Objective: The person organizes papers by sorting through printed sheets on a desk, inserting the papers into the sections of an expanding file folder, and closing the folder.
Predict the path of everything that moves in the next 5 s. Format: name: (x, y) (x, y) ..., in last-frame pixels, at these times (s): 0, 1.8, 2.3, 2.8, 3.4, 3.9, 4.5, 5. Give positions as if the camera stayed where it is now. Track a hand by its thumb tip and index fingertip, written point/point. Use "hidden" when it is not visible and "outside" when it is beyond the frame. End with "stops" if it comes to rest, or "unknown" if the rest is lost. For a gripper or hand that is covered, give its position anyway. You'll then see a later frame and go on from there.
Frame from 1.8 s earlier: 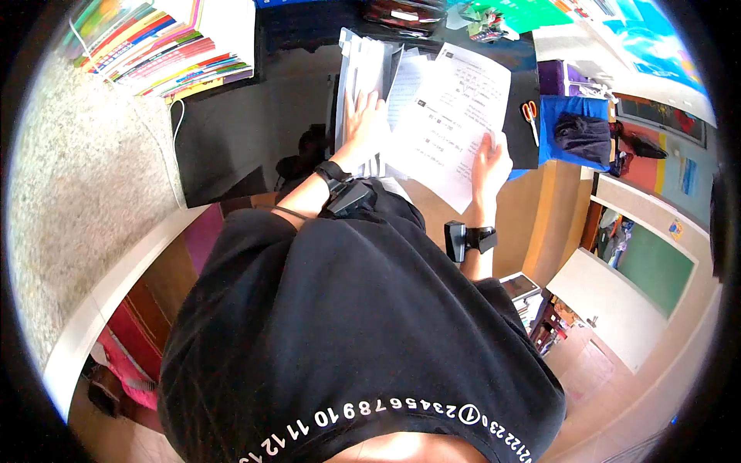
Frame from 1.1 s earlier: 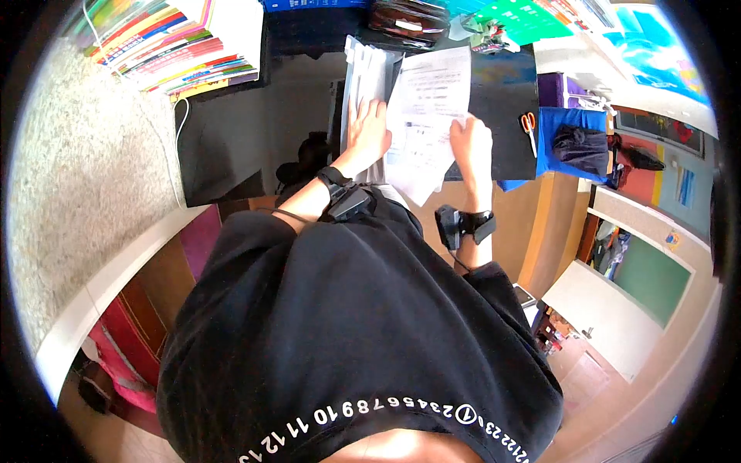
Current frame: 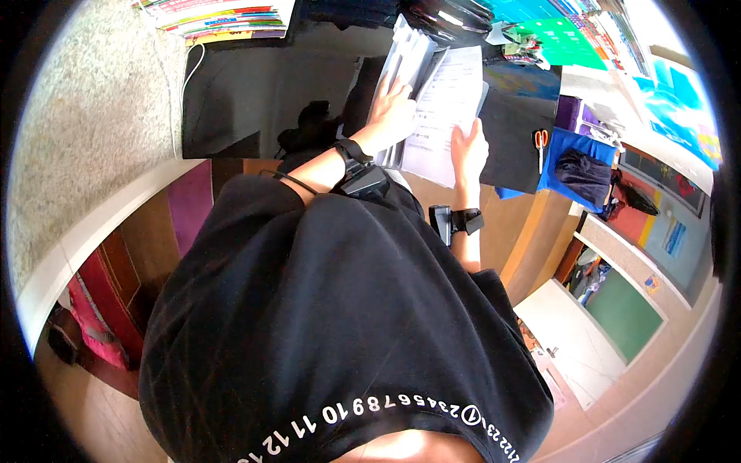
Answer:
translucent expanding file folder: (408, 90) (420, 105) (424, 106) (326, 86) (297, 77) (301, 78) (307, 88) (345, 94)
printed sheet with table and red notes: hidden hidden hidden hidden hidden hidden (473, 38) (535, 92)
left hand: (415, 114)/(410, 109) (402, 107)/(408, 92) (388, 100)/(376, 82) (301, 96)/(296, 91) (291, 87)/(286, 79) (293, 85)/(288, 80) (272, 89)/(268, 82) (304, 97)/(306, 87)
right hand: (458, 128)/(472, 120) (441, 116)/(457, 98) (424, 115)/(454, 94) outside unknown

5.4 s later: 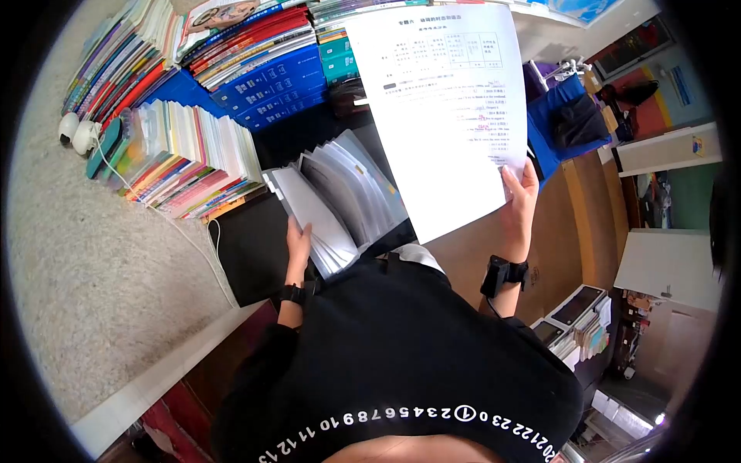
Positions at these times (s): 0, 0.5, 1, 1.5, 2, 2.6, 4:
translucent expanding file folder: (338, 203) (318, 210) (309, 219) (311, 219) (314, 213) (319, 210) (310, 213)
printed sheet with table and red notes: (446, 116) (414, 135) (387, 150) (358, 174) (350, 171) (334, 209) (328, 212)
left hand: (309, 225)/(299, 211) (291, 236)/(289, 219) (281, 216)/(276, 223) (304, 217)/(270, 198) (306, 213)/(290, 191) (305, 213)/(289, 192) (302, 216)/(285, 197)
right hand: (504, 167)/(506, 154) (471, 176)/(472, 164) (412, 206)/(415, 195) (386, 214)/(388, 204) (397, 212)/(397, 202) (377, 241)/(368, 226) (352, 227)/(350, 216)

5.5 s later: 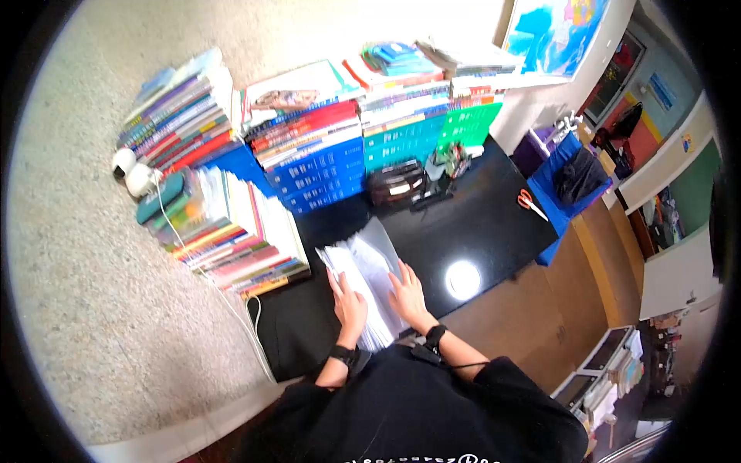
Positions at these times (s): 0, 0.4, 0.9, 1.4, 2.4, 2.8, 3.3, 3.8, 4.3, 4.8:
translucent expanding file folder: (370, 284) (364, 294) (361, 281) (364, 283) (386, 295) (366, 294) (345, 279) (352, 254) (364, 259) (374, 236)
left hand: (355, 292)/(343, 272) (347, 297)/(321, 280) (375, 293)/(370, 286) (385, 302)/(380, 288) (367, 315)/(359, 310) (352, 304)/(360, 306) (326, 292)/(340, 289) (333, 273)/(336, 263) (349, 273)/(350, 268) (352, 269)/(351, 262)
right hand: (394, 292)/(393, 274) (417, 274)/(428, 255) (382, 293)/(384, 294) (377, 307)/(381, 304) (410, 312)/(413, 294) (390, 305)/(385, 292) (378, 278)/(370, 265) (403, 238)/(401, 238) (390, 250)/(393, 250) (394, 249)/(396, 241)

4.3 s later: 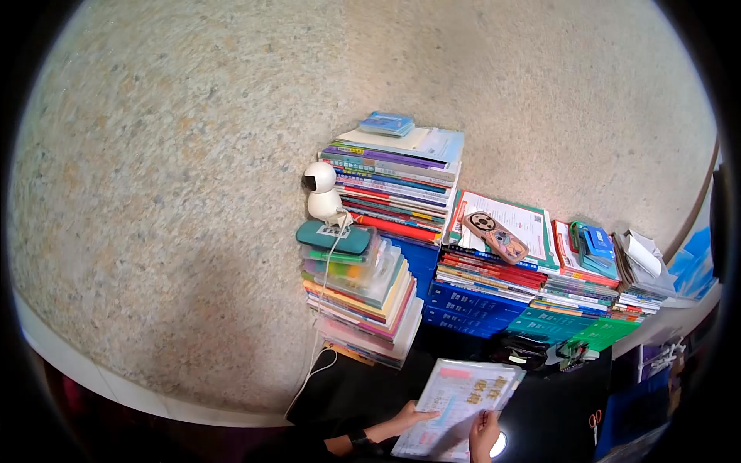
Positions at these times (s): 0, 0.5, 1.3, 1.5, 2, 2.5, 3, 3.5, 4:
translucent expanding file folder: (456, 411) (482, 406) (488, 453) (491, 455) outside outside outside hidden outside
left hand: (438, 414)/(440, 408) (447, 420)/(449, 412) (450, 457)/(474, 456) (449, 461)/(471, 459) outside outside outside unknown
right hand: (480, 418)/(483, 419) (487, 424)/(494, 420) (479, 454)/(485, 448) (484, 457)/(494, 450) outside outside unknown

